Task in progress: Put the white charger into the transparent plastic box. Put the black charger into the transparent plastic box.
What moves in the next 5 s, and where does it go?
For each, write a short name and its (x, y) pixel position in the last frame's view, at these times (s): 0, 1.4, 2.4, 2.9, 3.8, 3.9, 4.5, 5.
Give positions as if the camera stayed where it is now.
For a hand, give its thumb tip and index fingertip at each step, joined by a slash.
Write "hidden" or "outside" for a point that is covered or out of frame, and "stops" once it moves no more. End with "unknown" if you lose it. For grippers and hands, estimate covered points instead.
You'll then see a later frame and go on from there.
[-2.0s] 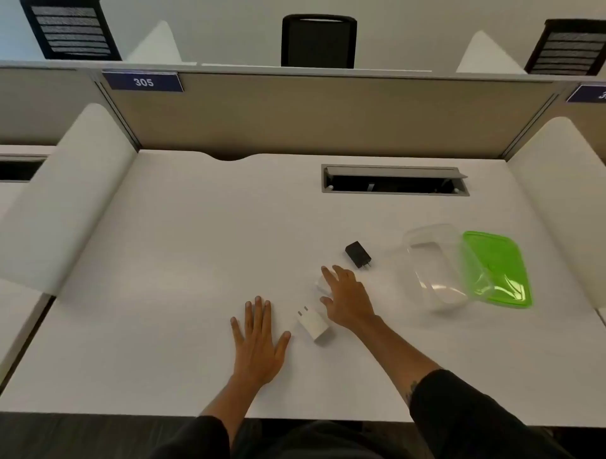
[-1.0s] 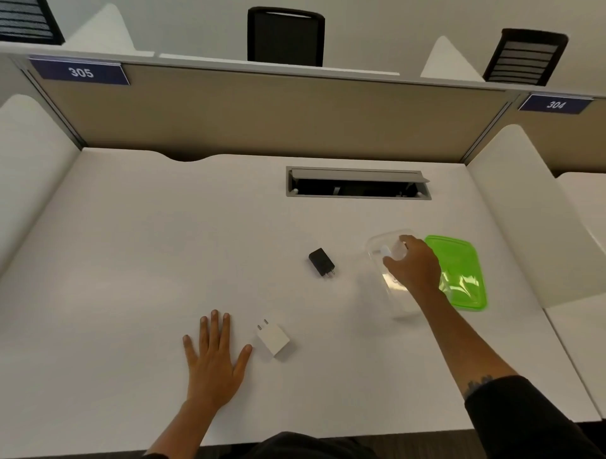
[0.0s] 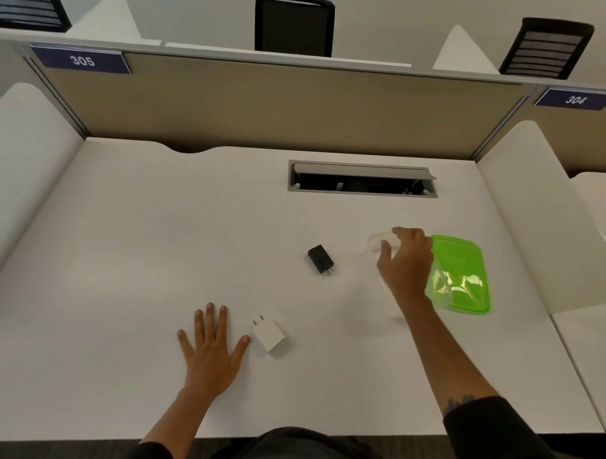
larger white charger: (268, 333) (406, 255) (409, 287) (412, 289) (417, 293) stops
black charger: (321, 258) (321, 258) (321, 258) (321, 258) (317, 255) (322, 253) (409, 252) (397, 289)
right hand: (385, 245)/(395, 233) (391, 262)/(406, 251) (406, 295)/(422, 283) (385, 238)/(389, 229) (321, 266)/(329, 257) (326, 258)/(333, 254) (415, 267)/(416, 246) (410, 296)/(394, 285)

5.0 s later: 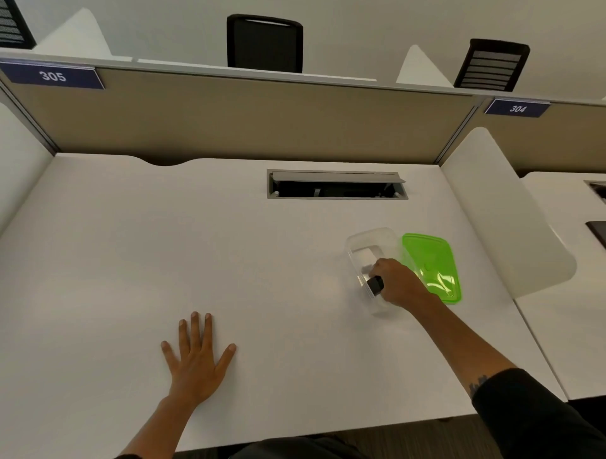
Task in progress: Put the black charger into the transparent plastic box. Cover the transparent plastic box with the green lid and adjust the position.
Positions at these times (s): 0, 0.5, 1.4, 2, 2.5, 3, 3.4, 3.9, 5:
small white charger: (366, 257) (366, 257) (366, 257) (366, 257) (350, 260) (278, 267) (256, 276) (259, 281) (259, 281)
larger white charger: (395, 288) (395, 288) (395, 288) (395, 288) (385, 281) (320, 265) (298, 264) stops
black charger: (376, 285) (374, 286) (376, 285) (376, 285) (365, 286) (307, 283) (291, 285) stops
transparent plastic box: (380, 268) (380, 268) (380, 268) (386, 268) (369, 267) (299, 263) (277, 269) (276, 274) (280, 280)
green plastic lid: (432, 268) (432, 268) (432, 268) (432, 268) (432, 268) (432, 268) (432, 268) (432, 268) (430, 253)
left hand: (231, 346)/(204, 317) (231, 346)/(204, 316) (325, 281)/(318, 266) (356, 251)/(345, 240) (337, 262)/(327, 247) (274, 281)/(252, 270) (255, 288)/(232, 284) (254, 293)/(231, 289) (258, 297)/(229, 277)
right hand: (388, 291)/(373, 281) (385, 291)/(368, 282) (409, 294)/(426, 274) (414, 297)/(423, 289) (404, 296)/(406, 282) (344, 271)/(343, 275) (324, 263)/(323, 266) (320, 259)/(319, 255) (418, 286)/(421, 285)

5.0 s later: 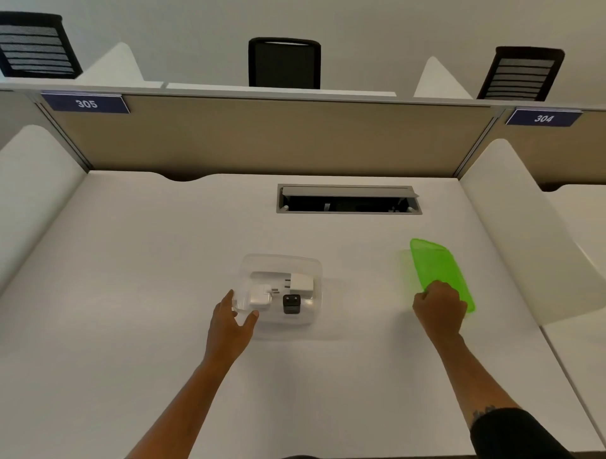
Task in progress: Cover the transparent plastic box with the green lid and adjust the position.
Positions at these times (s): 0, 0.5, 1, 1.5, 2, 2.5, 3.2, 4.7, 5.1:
green plastic lid: (441, 273) (354, 230) (284, 268) (286, 282) (281, 283) stops
left hand: (258, 312)/(231, 291) (256, 289)/(234, 267) (244, 281)/(238, 266) (252, 290)/(241, 282) (247, 291)/(236, 282) (247, 293)/(238, 287) (243, 253)/(248, 260) (241, 303)/(235, 301) (242, 302)/(235, 302)
right hand: (427, 307)/(430, 307) (393, 231)/(391, 228) (325, 241)/(322, 239) (318, 257)/(327, 254) (314, 255)/(320, 255) (313, 256)/(318, 259) (316, 255)/(316, 269) (309, 309)/(316, 312) (311, 311)/(319, 312)

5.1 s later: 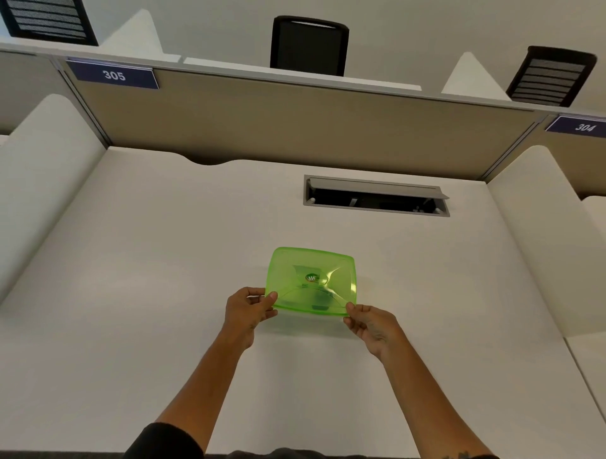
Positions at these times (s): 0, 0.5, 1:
black charger: (322, 300) (321, 298) (316, 248)
transparent plastic box: (312, 292) (312, 288) (307, 240)
green plastic lid: (312, 281) (312, 278) (307, 231)
left hand: (275, 296)/(266, 295) (276, 293)/(269, 283) (274, 242)/(268, 233)
right hand: (345, 310)/(351, 311) (346, 306)/(353, 295) (337, 256)/(343, 249)

